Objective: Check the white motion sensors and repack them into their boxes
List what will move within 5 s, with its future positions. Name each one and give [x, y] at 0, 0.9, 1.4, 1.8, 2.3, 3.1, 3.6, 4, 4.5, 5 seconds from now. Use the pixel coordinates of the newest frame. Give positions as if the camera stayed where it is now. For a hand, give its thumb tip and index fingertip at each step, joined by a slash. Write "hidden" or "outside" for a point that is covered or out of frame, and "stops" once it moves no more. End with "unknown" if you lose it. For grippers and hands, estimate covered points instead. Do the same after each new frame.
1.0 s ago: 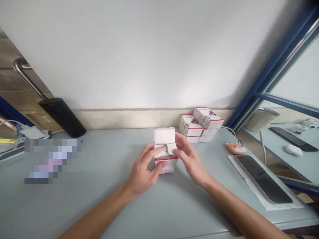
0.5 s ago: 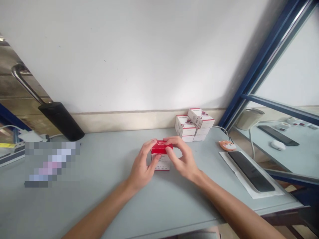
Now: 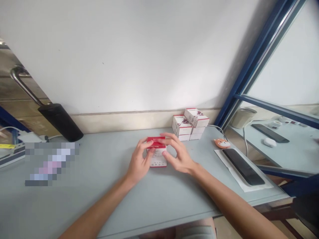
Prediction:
white and red sensor box: [157, 151] [159, 139] [144, 137] [134, 134] [125, 135] stops
white and red sensor box: [196, 118] [196, 118] [196, 118] [194, 115] [180, 117] [163, 142] [161, 145] [159, 147] [161, 150] [153, 143]
left hand: [151, 147]/[149, 142] [158, 154]/[156, 137] [141, 146]/[146, 137] [126, 146]/[136, 134] [118, 149]/[127, 134] [160, 147]/[160, 131] [156, 151]/[163, 137] [155, 154]/[161, 140] [157, 156]/[167, 156] [151, 150]/[147, 158]
right hand: [165, 149]/[160, 139] [165, 148]/[160, 142] [193, 127]/[193, 120] [195, 125]/[203, 117] [184, 130]/[193, 123] [170, 143]/[169, 131] [167, 151]/[164, 137] [173, 140]/[164, 142] [175, 129]/[170, 129] [171, 140]/[164, 140]

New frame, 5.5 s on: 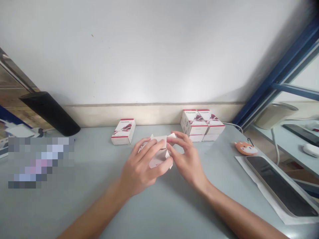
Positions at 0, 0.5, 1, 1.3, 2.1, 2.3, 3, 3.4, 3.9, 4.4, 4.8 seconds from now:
white and red sensor box: [157, 151] [157, 145] [153, 142] [151, 154] [152, 151] stops
white motion sensor: [159, 157] [170, 139] [187, 131] [192, 129] [169, 150] [174, 162] [164, 160] [163, 160] [162, 158] [171, 167] [176, 166]
clear plastic bag: [159, 157] [171, 139] [190, 130] [190, 129] [171, 147] [180, 147] [202, 119] [197, 118] [199, 115] stops
left hand: [159, 157]/[169, 160] [160, 152]/[169, 141] [159, 150]/[152, 128] [155, 143]/[155, 133] [165, 149]/[171, 144] [167, 152]/[180, 152] [158, 148]/[169, 146] [157, 150]/[166, 143] [155, 150]/[163, 140] [164, 160]/[174, 151] [178, 170]/[182, 155]
right hand: [166, 145]/[165, 143] [180, 131]/[179, 133] [217, 119]/[211, 122] [205, 120]/[204, 126] [183, 129]/[181, 135] [192, 122]/[190, 126] [216, 116]/[216, 116] [204, 120]/[202, 118] [177, 133]/[174, 143] [221, 106]/[218, 119] [245, 100]/[236, 114]

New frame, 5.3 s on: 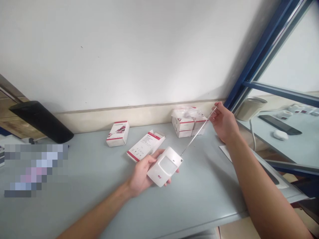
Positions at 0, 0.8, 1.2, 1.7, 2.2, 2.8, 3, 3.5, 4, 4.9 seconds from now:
white motion sensor: [165, 167] [164, 164] [162, 163] [159, 160] [149, 154] [144, 142] [144, 142] [146, 145] [148, 150] [149, 153]
clear plastic bag: [185, 113] [185, 113] [185, 113] [185, 113] [185, 113] [185, 114] [184, 118] [175, 127] [174, 131] [173, 130]
left hand: [158, 158]/[171, 155] [158, 159]/[167, 152] [156, 156]/[167, 152] [152, 153]/[164, 150] [143, 146]/[155, 138] [139, 138]/[150, 134] [138, 138]/[149, 133] [140, 139]/[154, 137] [142, 142]/[154, 135] [143, 145]/[155, 144]
right hand: [220, 99]/[216, 105] [213, 104]/[213, 106] [214, 102]/[213, 106] [206, 106]/[206, 114] [166, 136]/[163, 141] [190, 120]/[197, 105] [191, 118]/[193, 110] [184, 124]/[183, 114] [183, 124]/[181, 115] [183, 123]/[182, 112]

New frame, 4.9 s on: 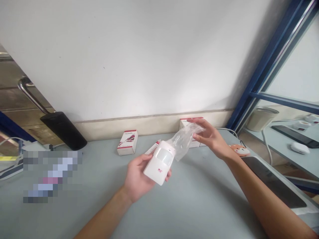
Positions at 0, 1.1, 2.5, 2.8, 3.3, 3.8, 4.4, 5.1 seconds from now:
white motion sensor: [160, 163] [160, 161] [161, 156] [166, 153] [169, 156] stops
clear plastic bag: [183, 140] [168, 142] [164, 131] [170, 130] [171, 140] [171, 142] [168, 148] [170, 154]
left hand: [154, 154]/[165, 154] [156, 155]/[164, 143] [156, 149]/[160, 145] [159, 150]/[161, 145] [165, 157]/[165, 143] [168, 160]/[167, 145] [170, 162]/[168, 148] [174, 167]/[170, 155]
right hand: [193, 134]/[191, 122] [177, 143]/[177, 144] [174, 143]/[172, 138] [176, 146]/[169, 145] [174, 160]/[172, 155] [173, 161]/[168, 154] [174, 169]/[170, 162] [170, 171]/[165, 163]

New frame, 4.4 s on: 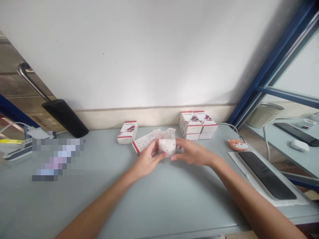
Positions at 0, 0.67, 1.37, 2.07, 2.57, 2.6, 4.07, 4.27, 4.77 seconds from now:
white and red sensor box: [145, 142] [145, 142] [145, 142] [145, 142] [145, 142] [145, 142] [145, 142] [145, 142] [154, 141]
white motion sensor: [167, 145] [168, 147] [153, 137] [162, 138] [160, 143] [160, 143] [153, 155] [158, 140] [170, 128]
clear plastic bag: [166, 139] [168, 145] [154, 137] [161, 138] [161, 143] [161, 142] [153, 155] [158, 140] [170, 128]
left hand: [167, 152]/[166, 139] [171, 157]/[167, 146] [150, 134]/[152, 129] [159, 147]/[151, 126] [161, 148]/[160, 137] [161, 146]/[159, 136] [146, 130]/[148, 145] [141, 128]/[145, 131] [152, 150]/[156, 137]
right hand: [170, 159]/[168, 152] [167, 161]/[163, 153] [175, 132]/[172, 130] [176, 138]/[179, 139] [175, 137]/[178, 141] [175, 137]/[177, 141] [163, 165]/[155, 141] [169, 146]/[163, 136] [178, 135]/[177, 130]

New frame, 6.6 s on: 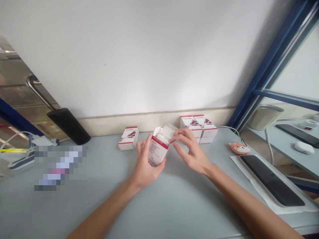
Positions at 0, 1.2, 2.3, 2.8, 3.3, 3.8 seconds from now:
white and red sensor box: [158, 150] [161, 156] [150, 145] [143, 136] stops
white and red sensor box: [190, 125] [190, 125] [190, 125] [190, 125] [193, 125] [170, 139]
left hand: [163, 158]/[151, 134] [168, 167]/[155, 145] [155, 151]/[158, 143] [144, 143]/[147, 133] [152, 143]/[158, 139] [157, 148]/[159, 143]
right hand: [176, 144]/[171, 144] [166, 158]/[157, 150] [183, 139]/[177, 133] [189, 136]/[187, 127] [189, 135]/[186, 126] [182, 134]/[179, 133]

